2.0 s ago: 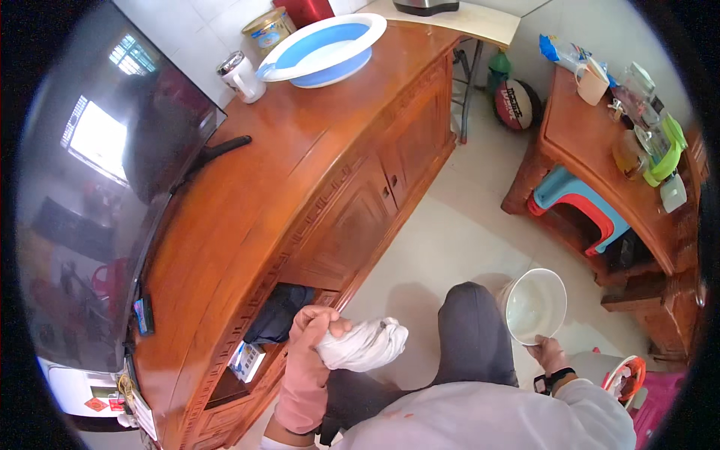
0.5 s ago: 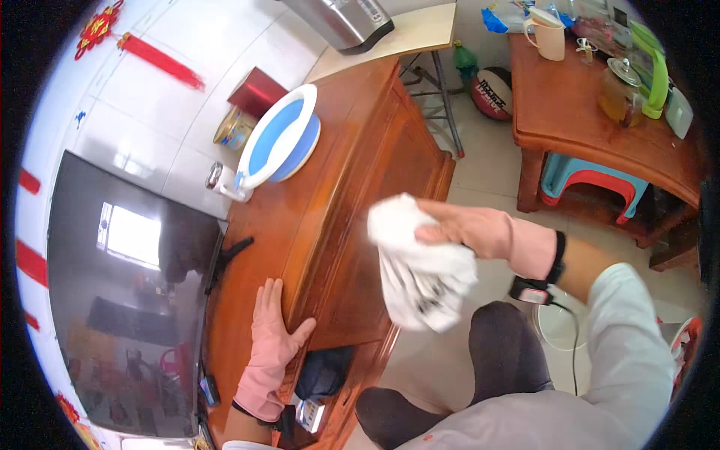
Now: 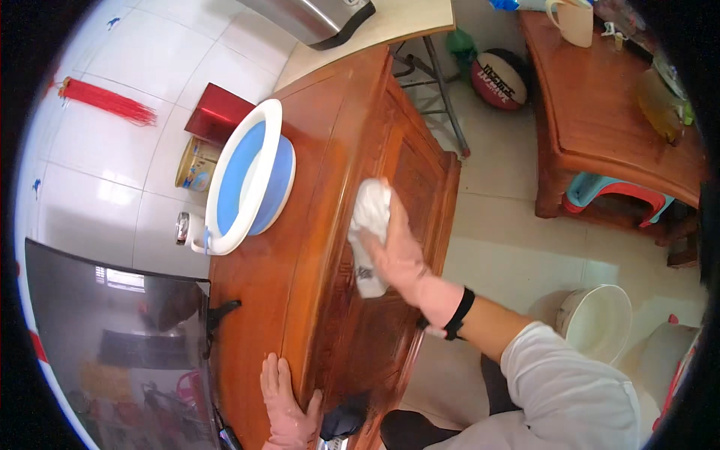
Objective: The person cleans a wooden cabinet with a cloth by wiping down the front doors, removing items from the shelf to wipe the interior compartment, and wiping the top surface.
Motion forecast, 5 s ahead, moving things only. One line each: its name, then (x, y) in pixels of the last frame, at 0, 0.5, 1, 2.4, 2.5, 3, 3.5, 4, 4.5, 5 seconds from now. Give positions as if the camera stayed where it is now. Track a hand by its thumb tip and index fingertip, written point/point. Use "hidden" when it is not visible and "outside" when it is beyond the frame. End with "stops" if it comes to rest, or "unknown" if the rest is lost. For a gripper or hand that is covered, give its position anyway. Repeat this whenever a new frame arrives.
white cleaning cloth: (371, 234) (396, 156) (393, 152) (415, 305) (413, 283) (378, 236) (387, 188) (388, 182) stops
left hand: (318, 397)/(282, 363) (313, 400)/(280, 361) (317, 399)/(280, 363) (321, 385)/(288, 349) (321, 383)/(287, 347) (319, 393)/(284, 355) (317, 402)/(282, 364) stops
right hand: (365, 232)/(393, 182) (384, 150)/(409, 137) (384, 140)/(414, 127) (408, 284)/(412, 268) (422, 247)/(405, 247) (369, 219)/(395, 178) (379, 167)/(399, 132) (381, 172)/(392, 135) (382, 172)/(397, 136) (386, 176)/(402, 143)

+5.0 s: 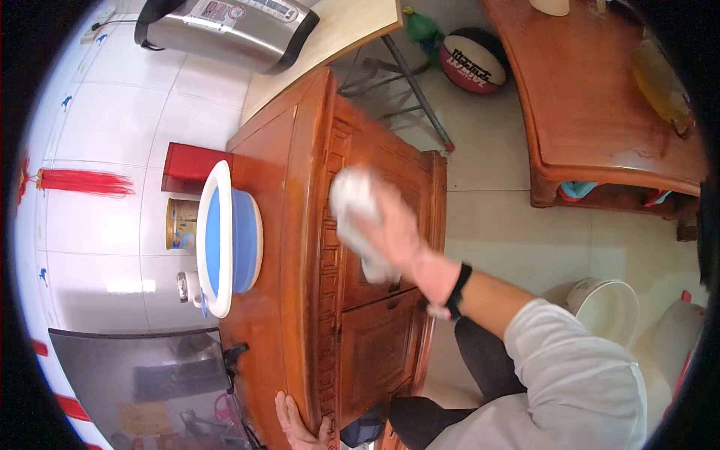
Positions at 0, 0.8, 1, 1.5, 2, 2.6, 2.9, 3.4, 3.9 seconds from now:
white cleaning cloth: (358, 218) (380, 231) (384, 143) (370, 103) (366, 129) (363, 112) (361, 111) (372, 117) (396, 144)
right hand: (354, 214)/(365, 174) (377, 228)/(383, 188) (382, 155)/(385, 118) (370, 120)/(359, 91) (366, 130)/(359, 113) (367, 115)/(361, 96) (377, 129)/(363, 107) (374, 133)/(367, 108) (387, 154)/(387, 129)

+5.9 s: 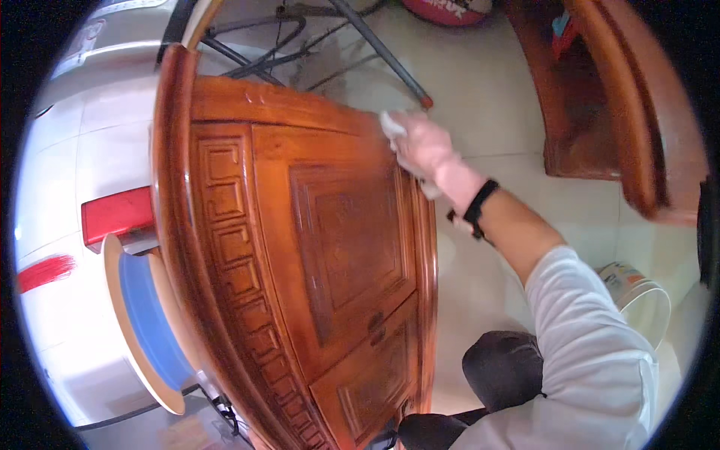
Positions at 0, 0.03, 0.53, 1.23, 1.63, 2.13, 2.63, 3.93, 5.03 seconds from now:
white cleaning cloth: (399, 141) (394, 133) (420, 169) (410, 191) (369, 201) (383, 203) (341, 317) (367, 273) (402, 269)
right hand: (396, 128)/(388, 117) (395, 124)/(388, 115) (413, 167)/(406, 147) (402, 182)/(416, 159) (362, 208)/(370, 169) (372, 203)/(384, 170) (332, 316)/(338, 265) (375, 297)/(367, 257) (388, 270)/(401, 233)

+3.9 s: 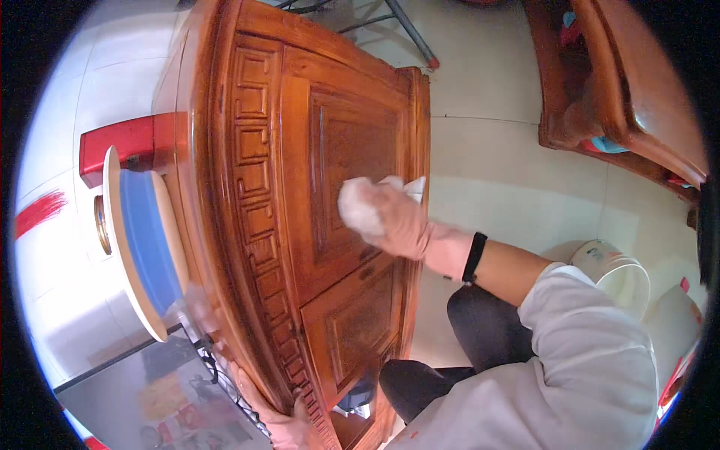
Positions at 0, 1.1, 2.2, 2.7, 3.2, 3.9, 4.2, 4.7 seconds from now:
white cleaning cloth: (364, 207) (396, 209) (395, 200) (341, 247) (323, 321) (323, 292) (394, 243) (417, 240)
left hand: (298, 396)/(236, 371) (290, 396)/(235, 362) (298, 391)/(240, 361) (301, 386)/(245, 358) unknown
right hand: (370, 231)/(366, 191) (383, 208)/(399, 175) (380, 178)/(401, 154) (320, 231)/(346, 170) (314, 326)/(316, 269) (326, 307)/(321, 271) (390, 248)/(407, 216) (406, 232)/(419, 215)

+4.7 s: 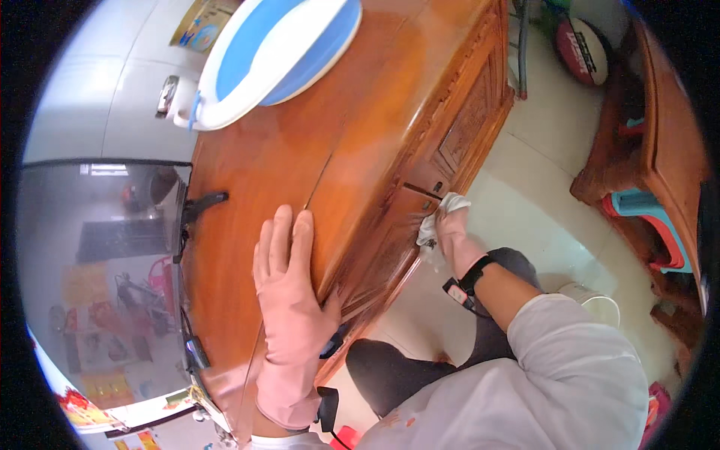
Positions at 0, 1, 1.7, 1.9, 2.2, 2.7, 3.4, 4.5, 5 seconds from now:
white cleaning cloth: (439, 218) (415, 306) (355, 411) (256, 429) (283, 411) (285, 388) (290, 385) (281, 390) (289, 386)
left hand: (319, 290)/(297, 216) (338, 431)/(314, 415) outside/(203, 445) (248, 444)/(206, 425) (283, 416)/(264, 400) (279, 383)/(276, 396) (282, 377)/(275, 393) (272, 393)/(277, 401) (282, 380)/(275, 390)
right hand: (435, 206)/(449, 199) (418, 295)/(390, 269) (352, 437)/(316, 364) outside/(220, 395) (239, 403)/(221, 386) (253, 366)/(231, 352) (251, 359)/(232, 348) stops

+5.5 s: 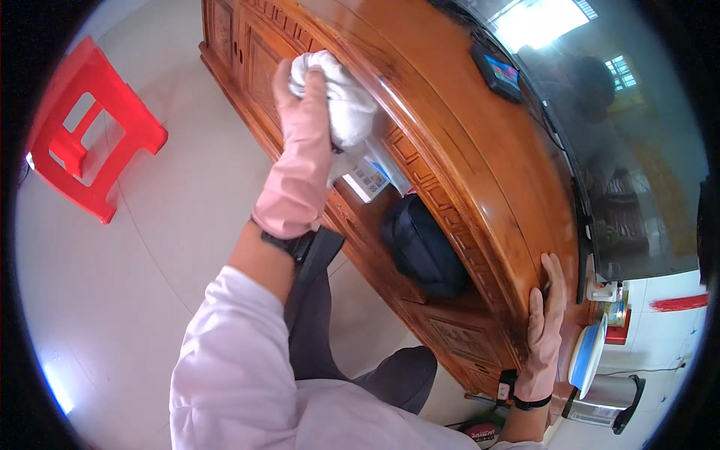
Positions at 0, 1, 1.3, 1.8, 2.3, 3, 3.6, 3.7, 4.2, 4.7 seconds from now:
white cleaning cloth: (338, 106) (429, 214) (401, 172) (412, 165) (444, 204) (493, 306) (468, 229) (471, 232) (527, 364) (530, 374)
left hand: (330, 77)/(305, 70) (418, 178)/(385, 144) (395, 147)/(366, 124) (383, 116)/(341, 96) (437, 169)/(387, 127) (498, 297)/(461, 252) (455, 217)/(449, 173) (479, 190)/(448, 163) (511, 151)/(489, 141) (507, 164)/(487, 137)
right hand: (542, 292)/(554, 262) (542, 294)/(552, 266) (539, 289)/(551, 261) (538, 294)/(551, 266) (535, 295)/(550, 266) (535, 293)/(555, 268) (435, 248)/(486, 205) (438, 244)/(486, 191) (517, 371)/(544, 358) (524, 380)/(548, 367)

